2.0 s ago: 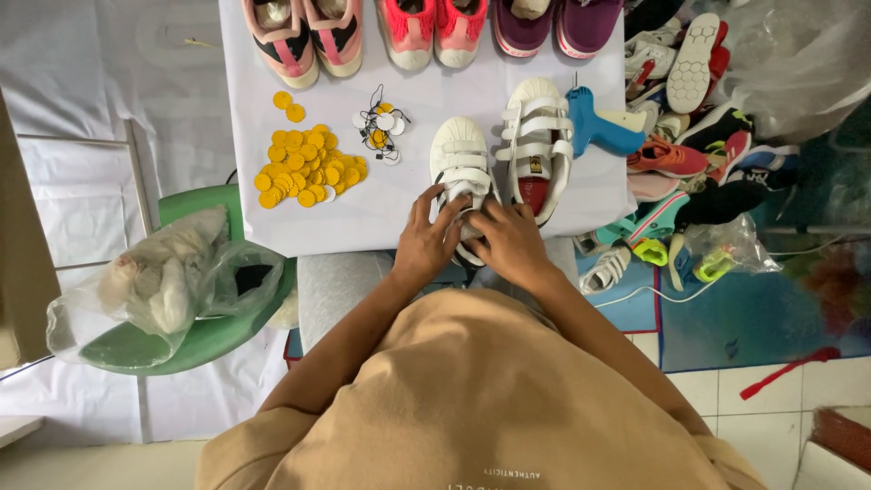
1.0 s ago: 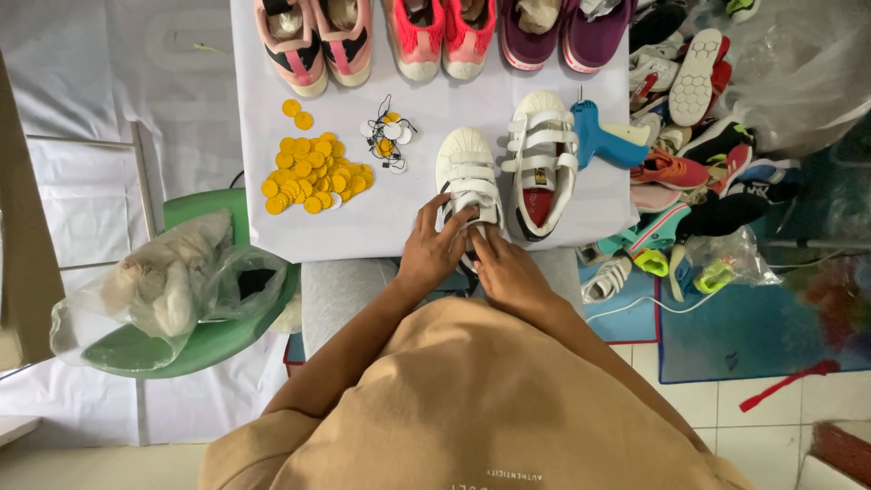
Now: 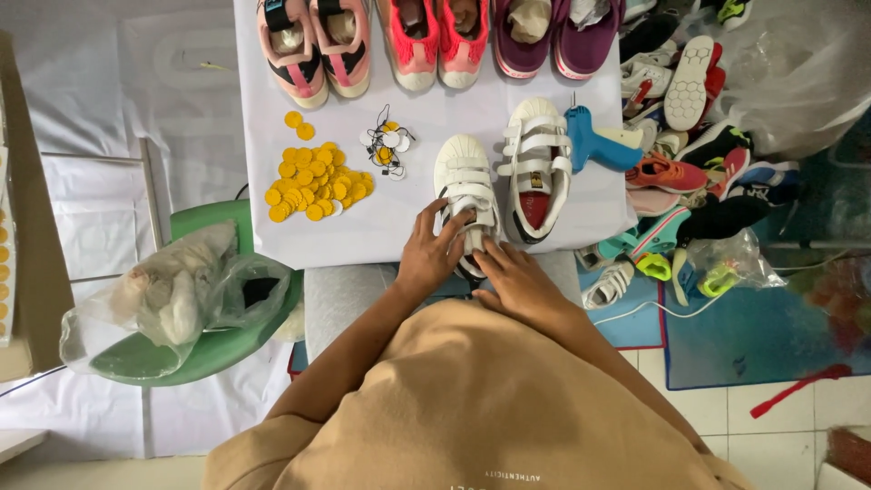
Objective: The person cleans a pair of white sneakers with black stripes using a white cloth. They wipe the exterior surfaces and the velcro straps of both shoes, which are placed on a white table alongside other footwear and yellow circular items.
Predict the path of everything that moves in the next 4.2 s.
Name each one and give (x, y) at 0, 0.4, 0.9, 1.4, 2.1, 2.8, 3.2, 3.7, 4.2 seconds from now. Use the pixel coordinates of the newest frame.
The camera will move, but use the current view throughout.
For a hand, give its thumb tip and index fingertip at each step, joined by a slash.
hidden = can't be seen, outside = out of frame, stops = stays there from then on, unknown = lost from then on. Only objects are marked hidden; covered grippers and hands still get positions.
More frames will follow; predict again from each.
left hand: (459, 234)/(470, 211) (459, 232)/(470, 210) (460, 235)/(470, 211) (461, 239)/(470, 215) (418, 184)/(433, 181) (410, 157)/(425, 162) (431, 151)/(432, 164) (440, 165)/(448, 169) (440, 148)/(448, 145)
right hand: (477, 295)/(474, 251) (477, 293)/(474, 249) (479, 221)/(480, 194) (466, 194)/(469, 160) (431, 223)/(422, 182) (439, 227)/(427, 207) (408, 258)/(407, 251) (409, 278)/(405, 264) (473, 182)/(473, 168)

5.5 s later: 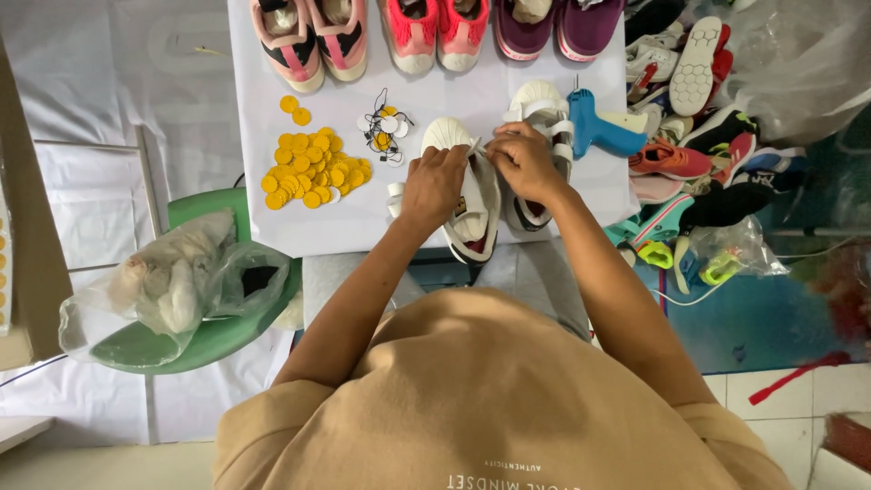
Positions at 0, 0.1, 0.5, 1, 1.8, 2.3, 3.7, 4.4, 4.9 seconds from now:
left hand: (463, 162)/(467, 156) (470, 163)/(468, 158) (473, 167)/(467, 163) (468, 169)/(470, 154) (474, 166)/(473, 144) (474, 165)/(479, 143) (471, 168)/(479, 142) (469, 168)/(470, 158) (465, 170)/(471, 142)
right hand: (492, 151)/(491, 163) (492, 151)/(492, 163) (492, 151)/(494, 164) (491, 151)/(490, 159) (487, 154)/(487, 152) (490, 149)/(489, 149) (489, 150)/(491, 149) (463, 164)/(461, 138) unknown

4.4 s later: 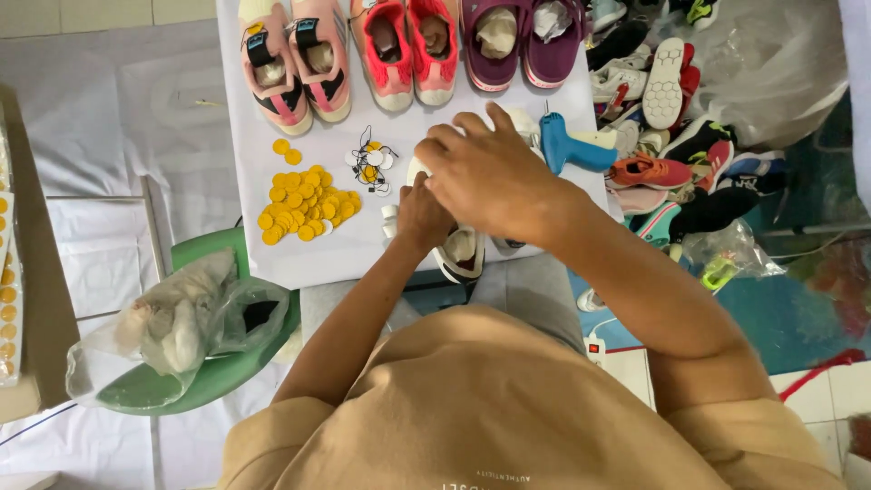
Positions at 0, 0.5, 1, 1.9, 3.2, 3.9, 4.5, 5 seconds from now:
left hand: (452, 193)/(451, 184) (449, 196)/(452, 169) (450, 197)/(452, 171) (448, 196)/(450, 170) stops

